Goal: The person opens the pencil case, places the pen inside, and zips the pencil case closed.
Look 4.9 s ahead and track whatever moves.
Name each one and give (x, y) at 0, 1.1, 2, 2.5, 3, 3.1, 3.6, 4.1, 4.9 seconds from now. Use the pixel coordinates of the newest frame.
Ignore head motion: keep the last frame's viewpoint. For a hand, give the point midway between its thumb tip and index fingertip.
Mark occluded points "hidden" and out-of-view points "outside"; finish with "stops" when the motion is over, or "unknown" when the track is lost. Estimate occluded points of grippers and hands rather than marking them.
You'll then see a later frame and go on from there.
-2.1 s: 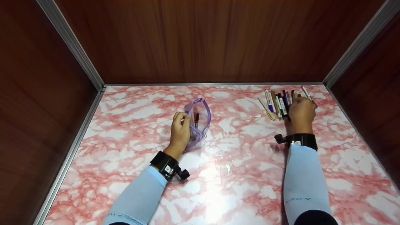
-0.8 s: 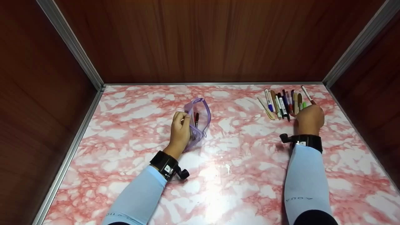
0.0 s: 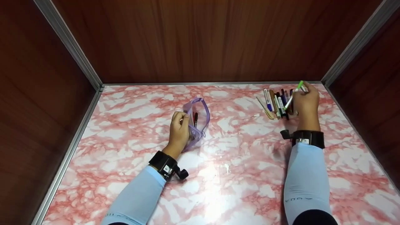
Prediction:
white marker with green cap: (294, 96) (234, 95) (197, 120) stops
right hand: (304, 85) (244, 85) (214, 109) (248, 94) (275, 92) (281, 93) (290, 100) (295, 106) (298, 90)

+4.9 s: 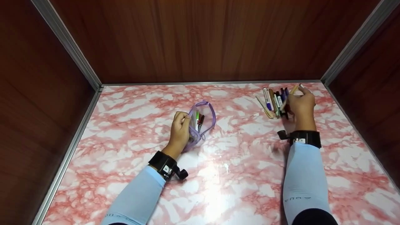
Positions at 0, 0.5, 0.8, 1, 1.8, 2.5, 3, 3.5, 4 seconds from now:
tan pen: (289, 97) (271, 91) (259, 91) (240, 94) (208, 111) (197, 118) stops
right hand: (298, 89) (279, 80) (266, 83) (249, 86) (216, 103) (208, 114) (234, 99) (276, 92) (300, 98)

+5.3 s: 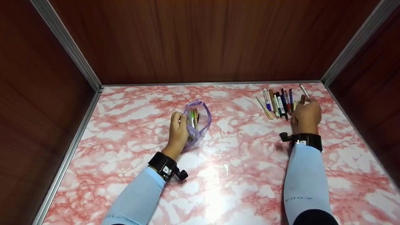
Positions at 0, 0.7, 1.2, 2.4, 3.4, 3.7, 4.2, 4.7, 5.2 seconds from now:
brown pen: (302, 102) (277, 96) (253, 95) (196, 118) hidden hidden hidden hidden hidden
cream pen: (295, 112) (295, 112) (295, 112) (295, 112) (295, 112) (295, 110) (295, 107) stops
right hand: (307, 100) (285, 85) (261, 85) (208, 114) (268, 94) (286, 97) (295, 102) (294, 109) (295, 106)

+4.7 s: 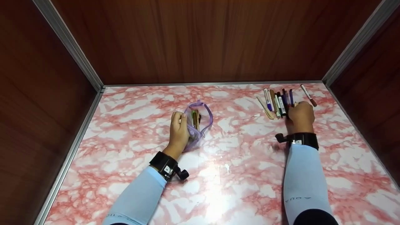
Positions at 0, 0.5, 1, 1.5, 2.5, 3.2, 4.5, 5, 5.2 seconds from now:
cream pen: (296, 104) (295, 105) (291, 99) (263, 93) (204, 119) hidden hidden hidden hidden
right hand: (295, 109) (296, 107) (300, 85) (274, 81) (212, 108) (236, 98) (285, 100) (293, 102) (293, 103)

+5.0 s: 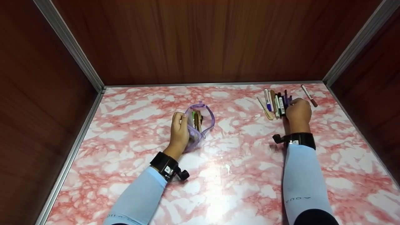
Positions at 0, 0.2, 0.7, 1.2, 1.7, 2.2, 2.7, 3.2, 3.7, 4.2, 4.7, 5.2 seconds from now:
blue pen: (291, 99) (291, 100) (297, 99) (280, 93) (240, 93) (213, 109) (203, 122) stops
right hand: (294, 103) (294, 103) (299, 96) (291, 82) (252, 84) (222, 100) (208, 110) (233, 100) (267, 95) (293, 100) (290, 109) (289, 110)

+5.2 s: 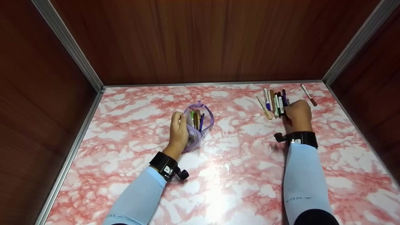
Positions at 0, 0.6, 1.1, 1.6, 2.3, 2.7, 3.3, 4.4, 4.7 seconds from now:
clear pen with red grip: (288, 103) (288, 98) (259, 97) (227, 101) (200, 121) hidden hidden hidden hidden
right hand: (289, 110) (294, 90) (270, 83) (237, 90) (207, 112) (213, 111) (256, 94) (284, 98) (290, 98)

